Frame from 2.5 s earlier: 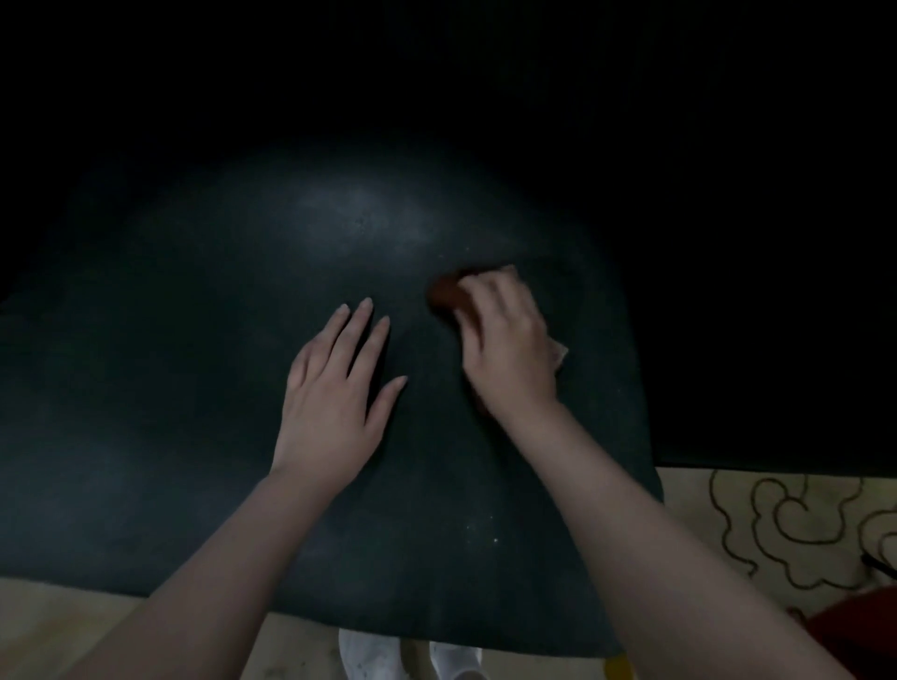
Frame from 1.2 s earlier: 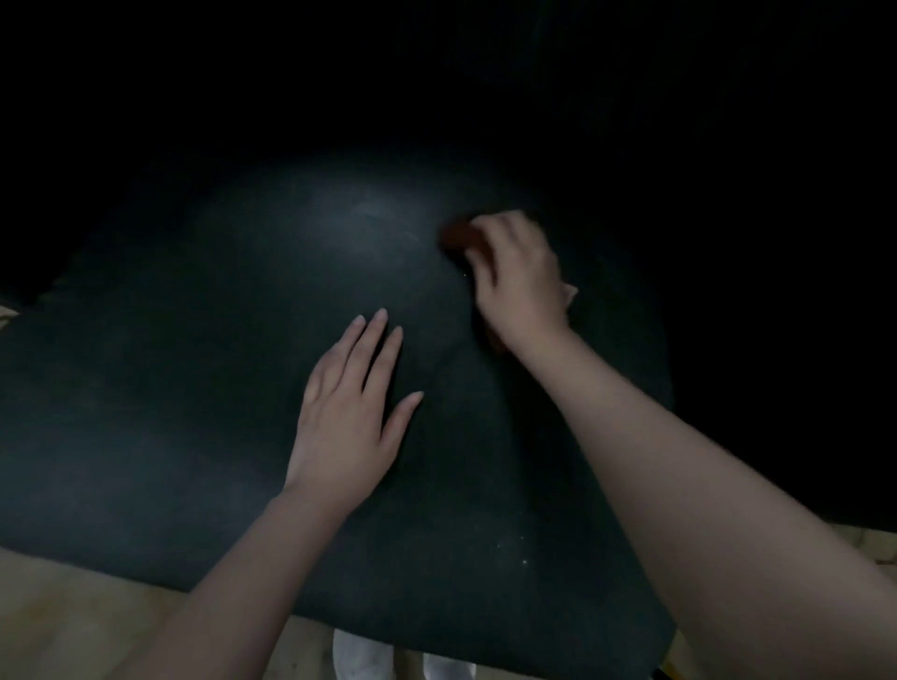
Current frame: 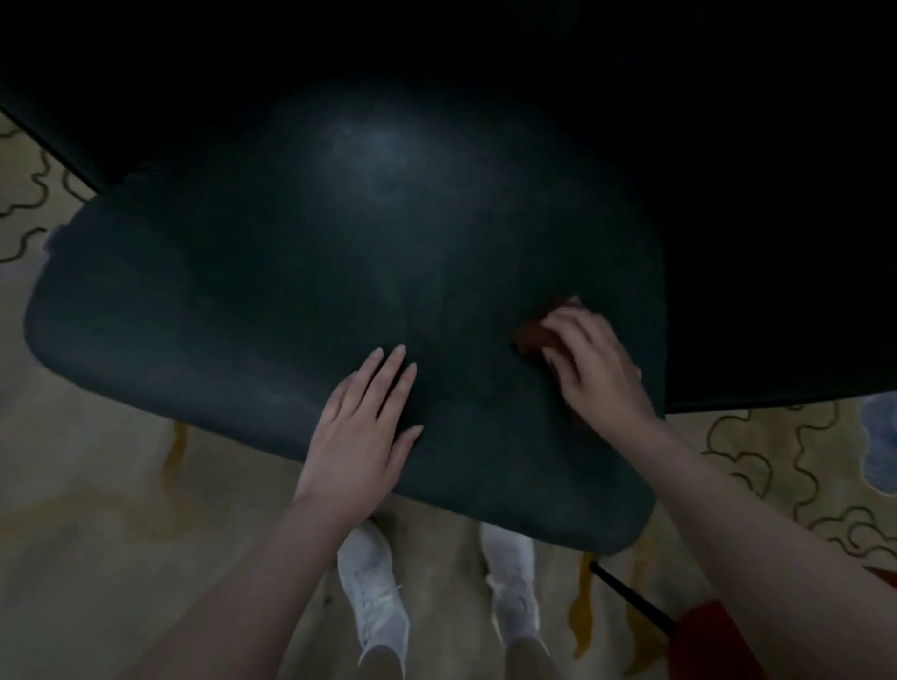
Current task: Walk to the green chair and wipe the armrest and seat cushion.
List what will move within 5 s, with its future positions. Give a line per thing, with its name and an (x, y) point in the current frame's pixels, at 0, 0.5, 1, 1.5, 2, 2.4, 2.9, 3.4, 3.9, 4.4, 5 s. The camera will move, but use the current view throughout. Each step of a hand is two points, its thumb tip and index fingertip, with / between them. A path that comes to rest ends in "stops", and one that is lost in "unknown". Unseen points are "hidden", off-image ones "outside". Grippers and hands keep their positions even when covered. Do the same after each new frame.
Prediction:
folded brown cleaning cloth: (563, 353) (554, 491) (538, 441) (643, 482) (654, 499) (631, 456) (624, 386) (621, 295) (612, 222) (570, 144) (639, 387)
left hand: (415, 419)/(401, 366) (458, 435)/(435, 383) (488, 455)/(467, 406) (513, 472)/(492, 421) (531, 469)/(510, 415) (518, 428)/(502, 376) (484, 337)/(475, 291) (488, 239)/(476, 199) (475, 219)/(465, 183) (474, 219)/(465, 184) (421, 274)/(408, 237)
right hand: (547, 350)/(544, 327) (560, 509)/(529, 496) (537, 456)/(522, 435) (634, 475)/(633, 446) (679, 481)/(680, 476) (647, 438)/(673, 434) (661, 364)/(681, 375) (662, 290)/(675, 316) (654, 191)/(671, 209) (569, 121)/(579, 96) (646, 371)/(672, 358)

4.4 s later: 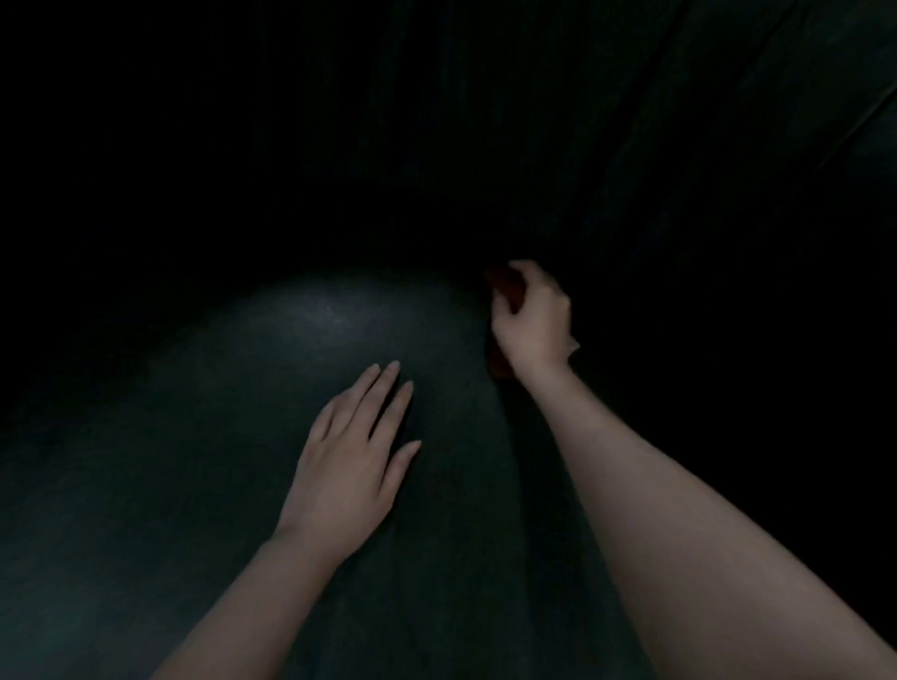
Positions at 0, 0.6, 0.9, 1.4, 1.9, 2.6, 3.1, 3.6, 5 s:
folded brown cleaning cloth: (507, 315) (641, 601) (512, 592) (428, 651) outside (317, 457) (188, 194) (135, 240) (135, 236)
left hand: (413, 440)/(399, 387) (357, 536)/(339, 473) (318, 623)/(298, 550) outside outside outside outside outside outside
right hand: (502, 295)/(507, 264) (644, 581)/(669, 556) (496, 594)/(509, 559) (430, 661)/(421, 608) outside (307, 428)/(307, 378) (189, 145)/(210, 93) (139, 189)/(163, 158) (116, 181)/(109, 131)

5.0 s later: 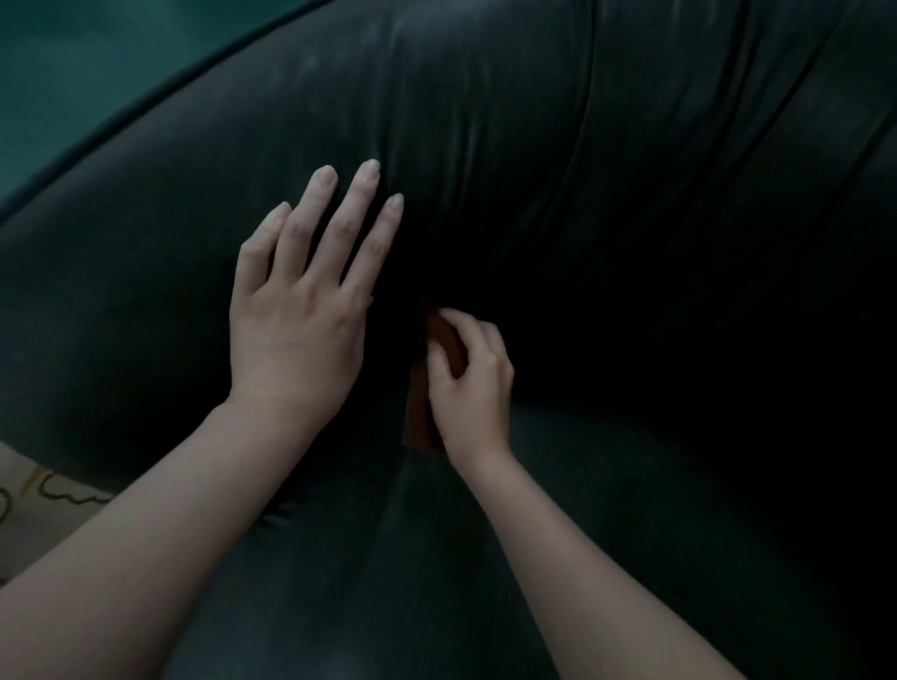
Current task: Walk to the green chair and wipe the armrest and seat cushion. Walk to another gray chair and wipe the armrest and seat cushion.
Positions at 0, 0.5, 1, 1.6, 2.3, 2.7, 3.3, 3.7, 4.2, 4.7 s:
folded brown cleaning cloth: (436, 376) (511, 462) outside hidden hidden hidden hidden hidden hidden hidden
left hand: (348, 280)/(375, 185) (372, 423)/(374, 336) outside/(184, 668) unknown
right hand: (435, 341)/(435, 309) (504, 426)/(500, 387) (427, 669)/(412, 587) unknown

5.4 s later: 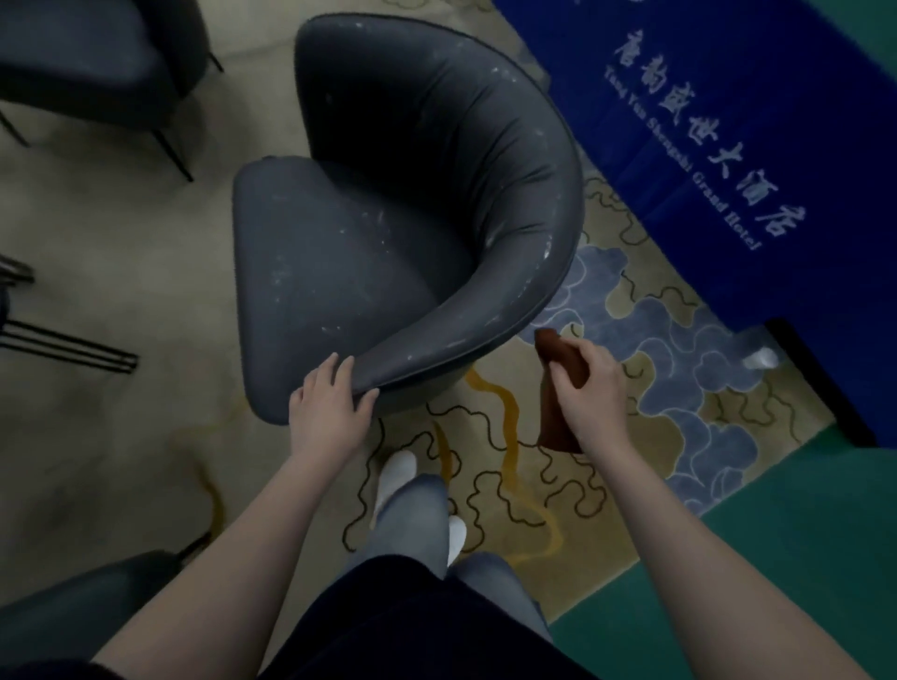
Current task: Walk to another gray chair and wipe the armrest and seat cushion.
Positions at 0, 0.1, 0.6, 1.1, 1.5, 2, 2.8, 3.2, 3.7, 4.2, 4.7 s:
folded brown cleaning cloth: (559, 388) (539, 376) (424, 325) (394, 313) (401, 301) (376, 362) (425, 346) (435, 345) (402, 341) (379, 328) (349, 364)
left hand: (372, 389)/(344, 358) (364, 388)/(333, 359) (351, 382)/(313, 365) (354, 382)/(316, 383) (375, 376)/(340, 397) (380, 384)/(359, 397) (382, 384)/(354, 401) (379, 383)/(353, 400) (372, 373)/(350, 396) (364, 365)/(353, 402) (367, 366)/(351, 396)
right hand: (556, 361)/(558, 340) (531, 349)/(531, 326) (406, 314)/(394, 295) (374, 309)/(355, 298) (382, 302)/(361, 302) (362, 371)/(345, 378) (416, 344)/(402, 356) (430, 345)/(416, 355) (385, 345)/(368, 350) (361, 334)/(343, 334) (338, 366)/(328, 373)

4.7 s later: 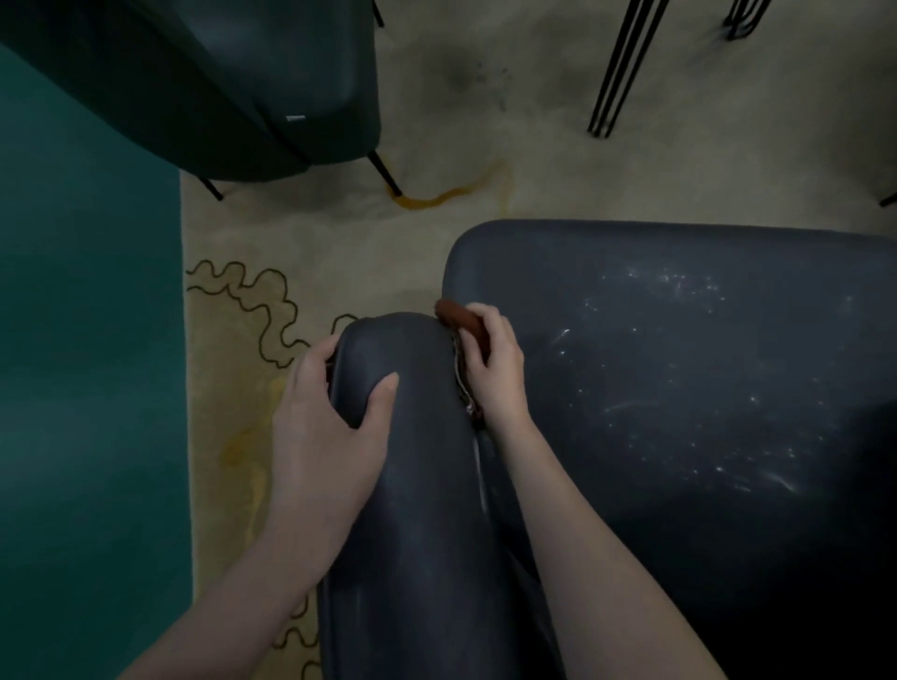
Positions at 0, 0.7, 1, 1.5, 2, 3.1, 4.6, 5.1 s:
folded brown cleaning cloth: (468, 351) (468, 372) (476, 401) (492, 440) (483, 539) (415, 591) (520, 580) (491, 472)
left hand: (392, 371)/(351, 330) (390, 381)/(358, 340) (392, 377)/(357, 335) (390, 372)/(350, 332) (388, 370)/(346, 333) (329, 532)/(308, 497) (412, 525)/(317, 457) (408, 528)/(328, 461)
right hand: (467, 332)/(461, 314) (466, 376)/(465, 362) (467, 397)/(465, 387) (481, 422)/(480, 412) (469, 496)/(466, 471) (405, 569)/(376, 539) (508, 548)/(496, 521) (483, 467)/(478, 449)

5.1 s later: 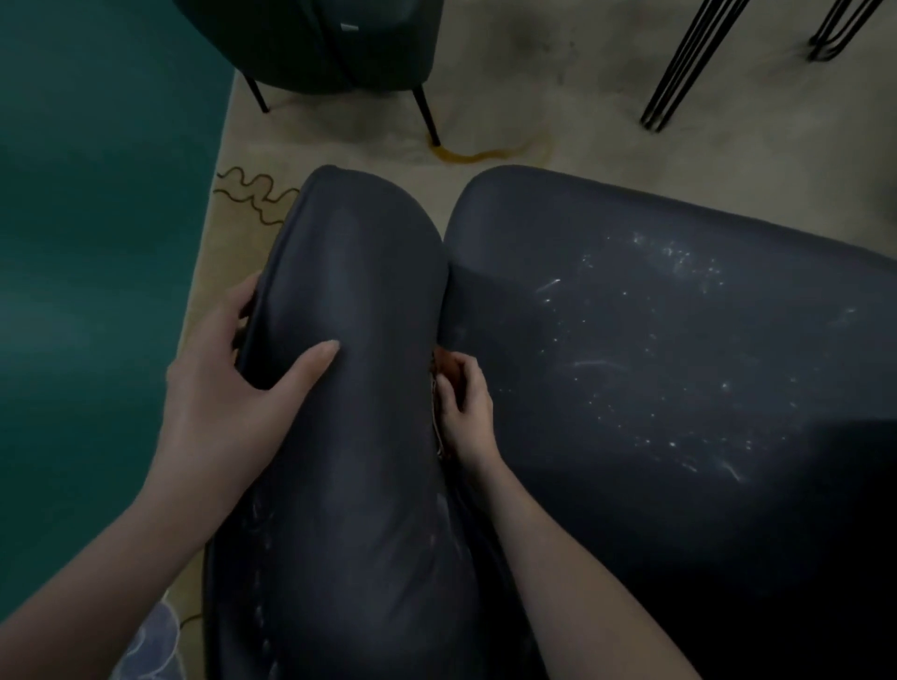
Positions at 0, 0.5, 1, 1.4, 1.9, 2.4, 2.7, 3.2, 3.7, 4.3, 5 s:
folded brown cleaning cloth: (446, 384) (443, 407) (449, 442) (455, 464) (460, 539) (470, 551) (474, 606) (382, 583) (298, 475) (282, 547) outside
left hand: (332, 343)/(274, 269) (346, 348)/(280, 273) (332, 343)/(278, 275) (332, 343)/(276, 276) (333, 340)/(273, 274) (334, 337)/(267, 267) (309, 326)/(266, 269) (226, 507)/(219, 443) (219, 545)/(204, 495) (198, 614)/(187, 552) (215, 618)/(216, 562)
right hand: (439, 377)/(439, 361) (436, 407)/(432, 392) (438, 436)/(430, 425) (441, 453)/(433, 445) (440, 498)/(432, 486) (449, 511)/(443, 507) (453, 542)/(443, 532) (354, 537)/(349, 494) (272, 453)/(251, 403) (265, 528)/(234, 495) outside/(264, 671)

